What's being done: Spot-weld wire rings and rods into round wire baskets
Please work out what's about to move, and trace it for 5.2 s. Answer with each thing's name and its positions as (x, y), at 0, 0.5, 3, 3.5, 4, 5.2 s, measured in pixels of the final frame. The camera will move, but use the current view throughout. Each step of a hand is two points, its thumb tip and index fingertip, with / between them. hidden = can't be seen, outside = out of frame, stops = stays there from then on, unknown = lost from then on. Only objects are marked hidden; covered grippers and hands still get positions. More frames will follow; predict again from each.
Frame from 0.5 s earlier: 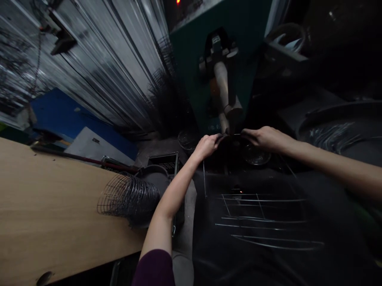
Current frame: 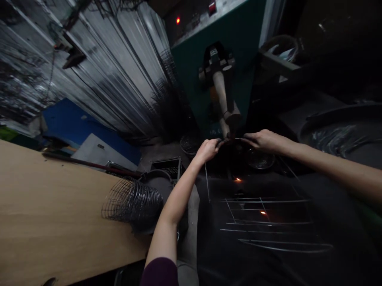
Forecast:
round wire basket with handles: (263, 207) (261, 201) (230, 160) (224, 159) (220, 158) (216, 156)
left hand: (225, 142)/(223, 146) (225, 140)/(224, 144) (208, 160)/(211, 162) (200, 159)/(205, 162) (197, 159)/(202, 162) (193, 153)/(198, 152)

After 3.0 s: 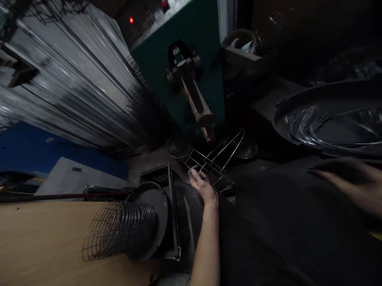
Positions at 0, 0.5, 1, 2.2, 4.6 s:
round wire basket with handles: (214, 164) (208, 164) (204, 164) (200, 162) (207, 170)
left hand: (192, 169)/(196, 169) (183, 169)/(190, 169) (180, 169)/(188, 170) (176, 163)/(181, 160) (185, 176)/(190, 177)

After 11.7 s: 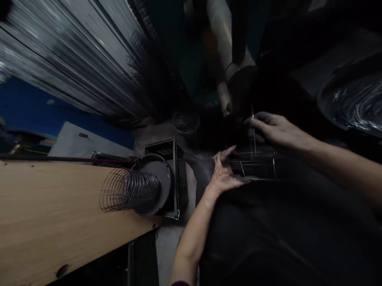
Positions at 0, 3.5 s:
round wire basket with handles: (254, 164) (261, 131)
left hand: (256, 178)/(230, 148) (324, 143)/(323, 150)

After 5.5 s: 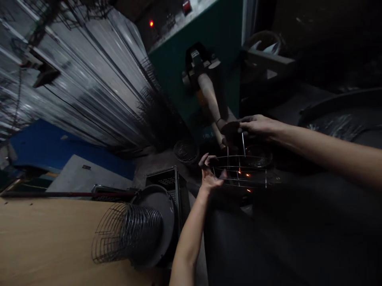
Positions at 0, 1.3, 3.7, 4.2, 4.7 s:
round wire basket with handles: (242, 168) (280, 221) (267, 209) (244, 177) (236, 164)
left hand: (226, 172)/(211, 157) (283, 209)/(282, 201) (257, 222)/(244, 195) (247, 187)/(233, 168) (238, 169)/(218, 155)
right hand: (237, 124)/(237, 126) (250, 165)/(244, 163) (243, 186)/(251, 182) unknown

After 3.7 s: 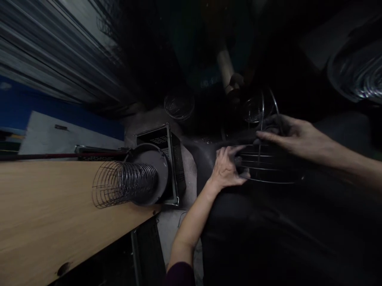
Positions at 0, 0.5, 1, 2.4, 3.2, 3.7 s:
round wire basket with handles: (269, 157) (252, 123) (246, 106) (237, 107) (240, 106) (282, 113)
left hand: (249, 170)/(243, 146) (252, 136)/(239, 113) (246, 114)/(223, 95) (230, 109)/(206, 96) (228, 108)/(209, 90) (273, 111)/(275, 117)

